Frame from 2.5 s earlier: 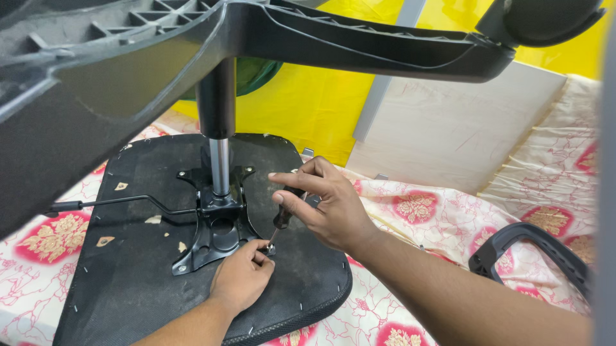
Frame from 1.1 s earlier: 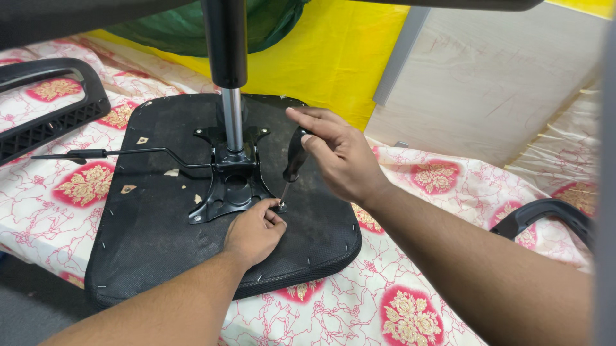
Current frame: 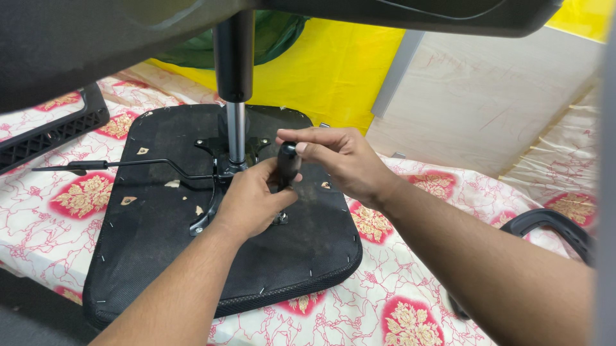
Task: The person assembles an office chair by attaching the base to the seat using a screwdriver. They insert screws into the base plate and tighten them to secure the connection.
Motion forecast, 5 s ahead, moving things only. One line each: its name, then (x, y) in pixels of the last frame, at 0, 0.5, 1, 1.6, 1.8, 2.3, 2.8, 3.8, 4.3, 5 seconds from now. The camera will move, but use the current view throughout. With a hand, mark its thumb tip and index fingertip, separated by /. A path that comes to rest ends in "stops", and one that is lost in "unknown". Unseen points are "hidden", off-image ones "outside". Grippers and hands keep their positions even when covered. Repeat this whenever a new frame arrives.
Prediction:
left hand: (294, 193)/(293, 177) (307, 190)/(296, 168) (297, 184)/(293, 152) (302, 183)/(289, 147) (313, 187)/(297, 134) (309, 185)/(296, 125) (309, 181)/(288, 113) (308, 179)/(287, 126) (303, 174)/(289, 122) (307, 178)/(287, 126)
right hand: (299, 148)/(281, 137) (285, 159)/(307, 144) (289, 162)/(281, 150) (298, 157)/(278, 142) (281, 166)/(281, 145) (288, 154)/(283, 139) (289, 154)/(285, 142) (290, 151)/(297, 132) (292, 152)/(286, 132) (290, 160)/(305, 140)

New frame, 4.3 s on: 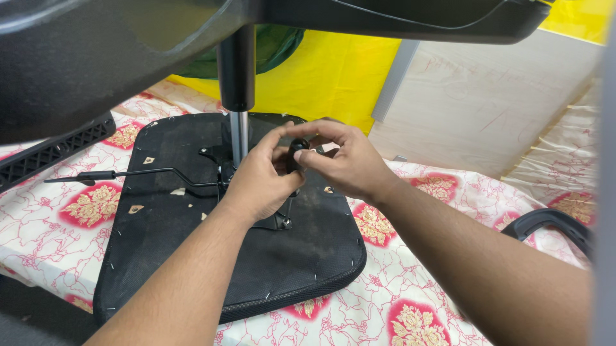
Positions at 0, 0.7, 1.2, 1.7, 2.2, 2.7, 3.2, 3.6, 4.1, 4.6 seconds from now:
black-handled screwdriver: (295, 166) (294, 168) (297, 168) (295, 167) (287, 170) (295, 175) (296, 172) (307, 178) (302, 176) (301, 172)
small metal screw: (286, 224) (285, 223) (285, 225) (286, 224) (284, 224) (284, 225) (290, 225) (293, 236) (292, 225) hidden
left hand: (305, 177)/(291, 126) (309, 181)/(289, 130) (306, 178)/(288, 130) (307, 175)/(294, 127) (310, 190)/(284, 115) (313, 181)/(287, 110) (314, 181)/(295, 129) (316, 188)/(300, 143) (314, 186)/(292, 137) (320, 181)/(302, 136)
right hand: (294, 156)/(288, 136) (293, 163)/(307, 144) (293, 162)/(307, 143) (292, 163)/(286, 149) (295, 163)/(294, 146) (291, 168)/(295, 158) (298, 164)/(291, 150) (291, 171)/(315, 166) (304, 175)/(291, 156) (298, 163)/(299, 146)

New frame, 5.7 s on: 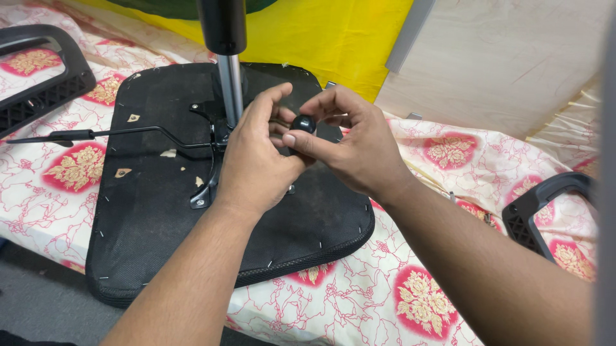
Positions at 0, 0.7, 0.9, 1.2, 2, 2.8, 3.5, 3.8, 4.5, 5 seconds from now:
small metal screw: (292, 189) hidden hidden hidden hidden hidden (288, 198) stops
left hand: (316, 156)/(290, 85) (322, 151)/(306, 121) (326, 146)/(311, 116) (322, 154)/(300, 119) (319, 135)/(309, 111) (313, 147)/(281, 90) (307, 152)/(289, 114) (310, 144)/(294, 117) (307, 150)/(286, 112) (315, 151)/(291, 118)
right hand: (292, 140)/(305, 114) (296, 132)/(312, 106) (308, 133)/(297, 111) (300, 135)/(304, 114) (316, 119)/(308, 104) (290, 122)/(311, 107) (291, 130)/(308, 118) (296, 134)/(290, 120) (301, 134)/(290, 120) (307, 127)/(304, 112)

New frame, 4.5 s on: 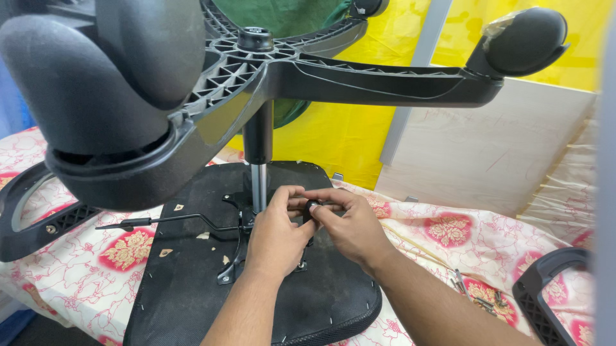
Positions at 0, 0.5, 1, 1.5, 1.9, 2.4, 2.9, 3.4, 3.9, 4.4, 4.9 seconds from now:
left hand: (318, 221)/(302, 192) (324, 222)/(306, 196) (317, 227)/(306, 192) (315, 217)/(305, 191) (312, 212)/(309, 192) (312, 215)/(313, 196) (316, 213)/(312, 194) (318, 218)/(316, 192) (324, 219)/(304, 188) (322, 220)/(307, 206) (320, 225)/(307, 209)
right hand: (313, 209)/(305, 198) (317, 203)/(315, 191) (307, 210)/(321, 206) (309, 210)/(311, 199) (308, 206)/(307, 192) (315, 203)/(314, 191) (315, 205)/(310, 195) (312, 202)/(314, 194) (310, 203)/(321, 200) (312, 207)/(327, 198) (305, 212)/(318, 212)

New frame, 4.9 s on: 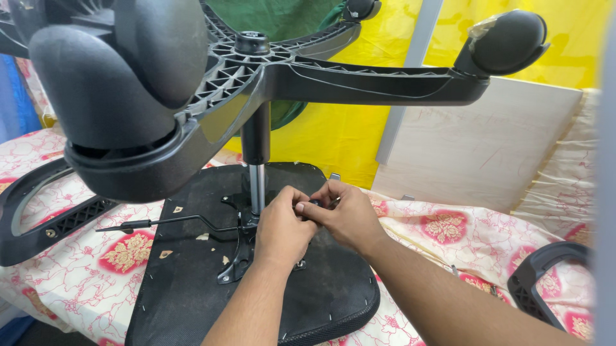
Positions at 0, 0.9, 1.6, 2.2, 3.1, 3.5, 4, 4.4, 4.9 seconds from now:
left hand: (318, 221)/(304, 206) (316, 216)/(295, 171) (315, 218)/(293, 183) (323, 222)/(293, 175) (316, 214)/(295, 186) (314, 219)/(306, 194) (315, 216)/(300, 197) (316, 220)/(310, 197) (316, 218)/(292, 186)
right hand: (302, 208)/(315, 208) (302, 205)/(301, 192) (297, 206)/(313, 197) (306, 203)/(301, 195) (306, 203)/(297, 194) (298, 207)/(312, 203) (308, 208)/(299, 194) (303, 212)/(311, 202) (306, 210)/(294, 200)

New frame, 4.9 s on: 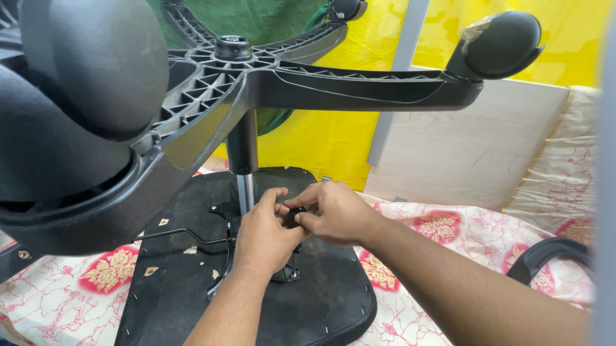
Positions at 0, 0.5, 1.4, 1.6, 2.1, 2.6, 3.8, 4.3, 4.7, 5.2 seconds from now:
black-handled screwdriver: (295, 219) (298, 221) (304, 219) (301, 223) (293, 221) (295, 226) (302, 234) (350, 238) (365, 258) (405, 290)
left hand: (310, 226)/(284, 193) (310, 230)/(298, 204) (312, 228)/(296, 191) (312, 228)/(297, 194) (304, 223)/(291, 199) (304, 235)/(291, 208) (304, 257)/(294, 244) (320, 247)/(314, 242) (325, 236)/(319, 233) (416, 278)/(405, 267)
right hand: (298, 218)/(287, 207) (293, 220)/(302, 208) (298, 219)/(297, 205) (302, 216)/(294, 207) (294, 215)/(287, 203) (296, 233)/(290, 210) (299, 225)/(300, 199) (388, 218)/(382, 227) (402, 263)/(393, 272) (423, 303)/(422, 295)

